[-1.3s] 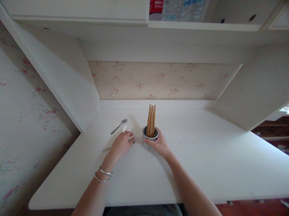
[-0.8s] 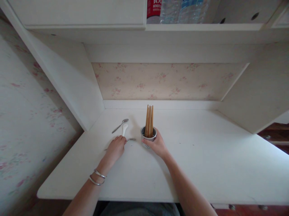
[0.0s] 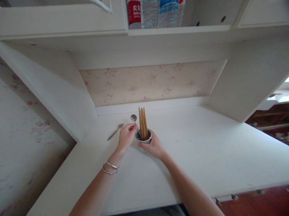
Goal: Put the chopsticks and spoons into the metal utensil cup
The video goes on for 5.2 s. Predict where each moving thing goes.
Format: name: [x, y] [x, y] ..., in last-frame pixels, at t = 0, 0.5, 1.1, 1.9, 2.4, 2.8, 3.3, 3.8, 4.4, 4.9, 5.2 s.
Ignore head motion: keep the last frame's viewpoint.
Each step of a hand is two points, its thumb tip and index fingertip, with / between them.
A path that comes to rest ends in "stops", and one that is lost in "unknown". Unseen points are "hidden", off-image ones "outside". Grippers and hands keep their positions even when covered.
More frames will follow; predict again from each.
large metal spoon: [116, 131] [116, 131] [116, 131] [113, 133] [108, 128] [100, 120] [155, 125] [151, 129] [149, 132] stops
left hand: [138, 125]/[138, 126] [141, 135]/[139, 129] [146, 140]/[142, 131] [146, 141]/[141, 131] [146, 141]/[141, 131] [145, 141]/[143, 133] [147, 141]/[144, 131] [147, 142]/[143, 131] [147, 142]/[143, 131] [146, 145]/[144, 132] [129, 138]/[128, 133]
right hand: [140, 145]/[144, 130] [140, 144]/[143, 130] [146, 126]/[146, 121] [108, 132]/[112, 130] [105, 133]/[108, 129] [100, 122]/[109, 117] [154, 125]/[156, 122] [151, 128]/[149, 127] [149, 131]/[149, 132] [143, 138]/[147, 128] [143, 139]/[147, 128]

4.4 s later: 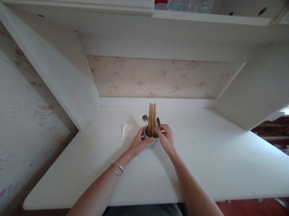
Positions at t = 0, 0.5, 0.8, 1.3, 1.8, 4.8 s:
white ceramic spoon: [124, 130] [124, 130] [124, 130] [123, 128] [126, 122] hidden
left hand: [153, 138]/[149, 127] [153, 142]/[150, 128] [134, 133]/[133, 127] [122, 130]/[122, 132] [130, 121]/[130, 122] [141, 131]/[141, 134]
right hand: [157, 128]/[156, 129] [151, 134]/[154, 125] [150, 135]/[154, 125] stops

